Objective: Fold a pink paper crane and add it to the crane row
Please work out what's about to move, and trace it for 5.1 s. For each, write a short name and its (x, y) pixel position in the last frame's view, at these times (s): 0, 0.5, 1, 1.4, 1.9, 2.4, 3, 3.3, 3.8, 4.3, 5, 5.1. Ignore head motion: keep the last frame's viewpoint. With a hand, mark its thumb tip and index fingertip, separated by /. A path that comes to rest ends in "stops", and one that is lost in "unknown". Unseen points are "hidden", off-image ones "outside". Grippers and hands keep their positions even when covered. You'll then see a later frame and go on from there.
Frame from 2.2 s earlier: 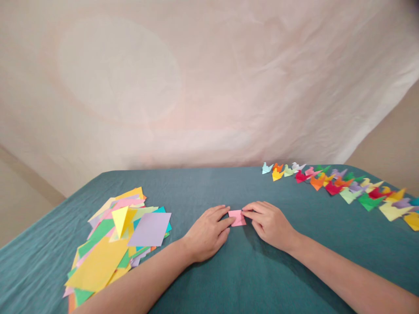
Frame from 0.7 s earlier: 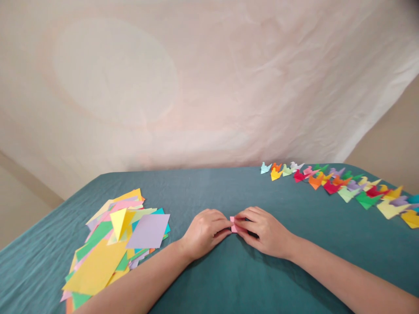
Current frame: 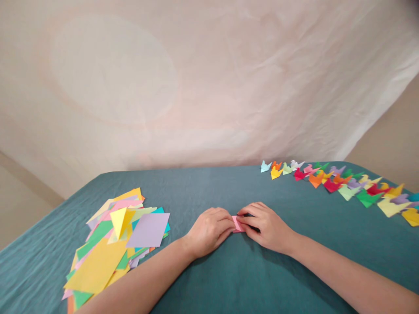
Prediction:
left hand: (233, 229)/(237, 230) (235, 229)/(239, 230) (237, 226)/(237, 229) (236, 224)/(236, 228) (235, 223)/(235, 226) (233, 223)/(234, 226) (235, 227)/(240, 221) (239, 243)/(241, 229) (241, 246)/(241, 230) stops
right hand: (244, 225)/(237, 225) (242, 224)/(238, 223) (242, 226)/(240, 225) (246, 228)/(241, 226) (251, 228)/(238, 219) (256, 225)/(240, 230) (260, 232)/(238, 229) stops

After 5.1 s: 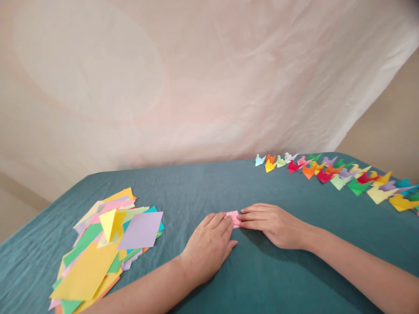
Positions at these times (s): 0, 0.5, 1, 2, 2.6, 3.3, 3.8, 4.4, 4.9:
right hand: (257, 229)/(237, 226) (257, 229)/(239, 228) (257, 229)/(239, 228) (256, 229)/(240, 228) (255, 229)/(240, 228) (253, 233)/(238, 226) (253, 234)/(237, 227) stops

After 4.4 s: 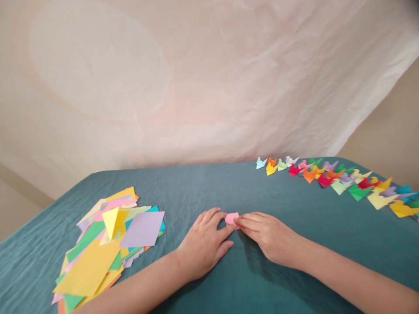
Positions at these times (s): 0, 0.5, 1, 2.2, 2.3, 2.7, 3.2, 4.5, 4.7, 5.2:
left hand: (232, 244)/(237, 227) (235, 244)/(236, 225) (233, 248)/(235, 225) (228, 243)/(230, 225) (228, 243)/(230, 225) (236, 252)/(235, 227) (234, 244)/(234, 225) (230, 240)/(232, 230) stops
right hand: (250, 236)/(235, 230) (250, 236)/(235, 229) (254, 235)/(236, 229) (251, 235)/(235, 230) (251, 235)/(235, 230) (251, 238)/(233, 230) (253, 242)/(236, 233) (253, 232)/(247, 240) (253, 232)/(249, 240) (261, 225)/(249, 228)

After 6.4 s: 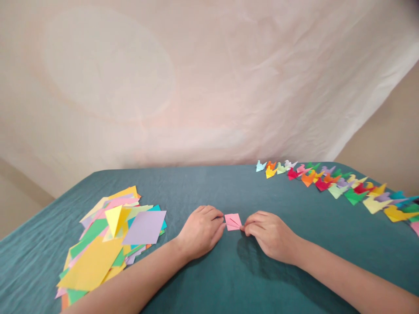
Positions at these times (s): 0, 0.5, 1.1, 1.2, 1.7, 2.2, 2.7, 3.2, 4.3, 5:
left hand: (226, 226)/(226, 227) (234, 235)/(238, 218) (231, 228)/(233, 215) (230, 227)/(231, 214) (233, 229)/(232, 216) (231, 227)/(229, 215) (231, 227)/(227, 218) (233, 224)/(232, 224) (235, 229)/(236, 226) (233, 228)/(235, 229)
right hand: (253, 229)/(249, 239) (253, 229)/(248, 238) (254, 229)/(248, 238) (254, 229)/(248, 238) (248, 223)/(241, 217) (246, 225)/(241, 222) (245, 227)/(240, 219) (244, 226)/(242, 228) (246, 222)/(244, 229) (244, 226)/(242, 228)

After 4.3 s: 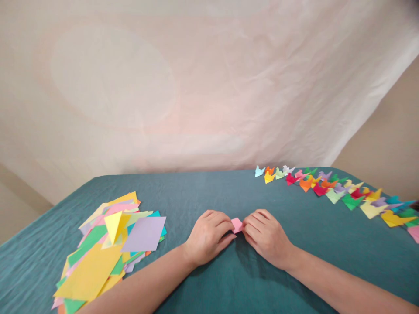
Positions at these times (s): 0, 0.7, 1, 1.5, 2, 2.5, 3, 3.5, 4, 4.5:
left hand: (234, 235)/(236, 232) (233, 234)/(235, 235) (232, 230)/(233, 234) (232, 237)/(239, 233) (238, 249)/(238, 234) (237, 248)/(237, 234) (236, 248)/(239, 231) (237, 248)/(240, 230) (242, 265)/(239, 232) (243, 266)/(239, 232)
right hand: (246, 228)/(244, 235) (244, 232)/(242, 235) (244, 230)/(242, 233) (243, 228)/(243, 233) (246, 229)/(245, 233) (251, 231)/(249, 233) (254, 234)/(239, 233) stops

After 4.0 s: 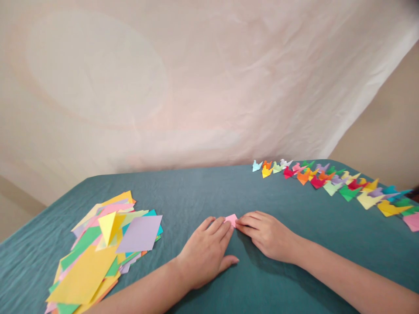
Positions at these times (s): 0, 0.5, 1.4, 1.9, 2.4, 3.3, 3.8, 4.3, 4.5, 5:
left hand: (240, 261)/(236, 229) (240, 263)/(236, 229) (241, 262)/(236, 228) (240, 260)/(236, 228) (240, 258)/(236, 228) (239, 254)/(236, 231) (237, 253)/(235, 228) (233, 247)/(229, 233) (229, 244)/(228, 233) (225, 244)/(235, 230)

